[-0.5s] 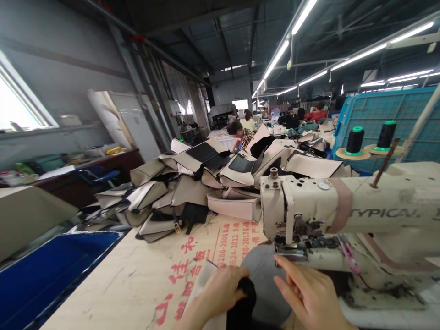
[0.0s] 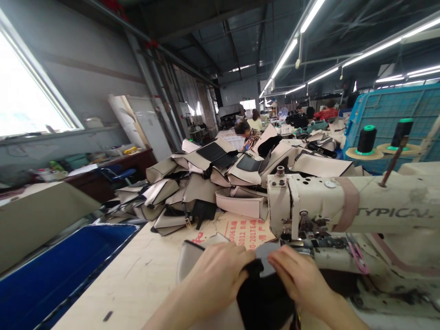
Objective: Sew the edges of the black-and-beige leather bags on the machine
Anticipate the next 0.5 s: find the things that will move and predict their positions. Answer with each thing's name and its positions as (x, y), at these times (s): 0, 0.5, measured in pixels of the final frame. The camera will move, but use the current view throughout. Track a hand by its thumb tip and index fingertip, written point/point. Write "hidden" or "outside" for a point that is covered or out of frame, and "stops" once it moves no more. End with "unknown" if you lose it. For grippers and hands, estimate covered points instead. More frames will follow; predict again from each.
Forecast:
grey oval fabric panel: (269, 261) (278, 277)
left hand: (246, 273)/(255, 271) (226, 262)/(233, 257)
right hand: (275, 267)/(269, 266) (287, 275)/(286, 257)

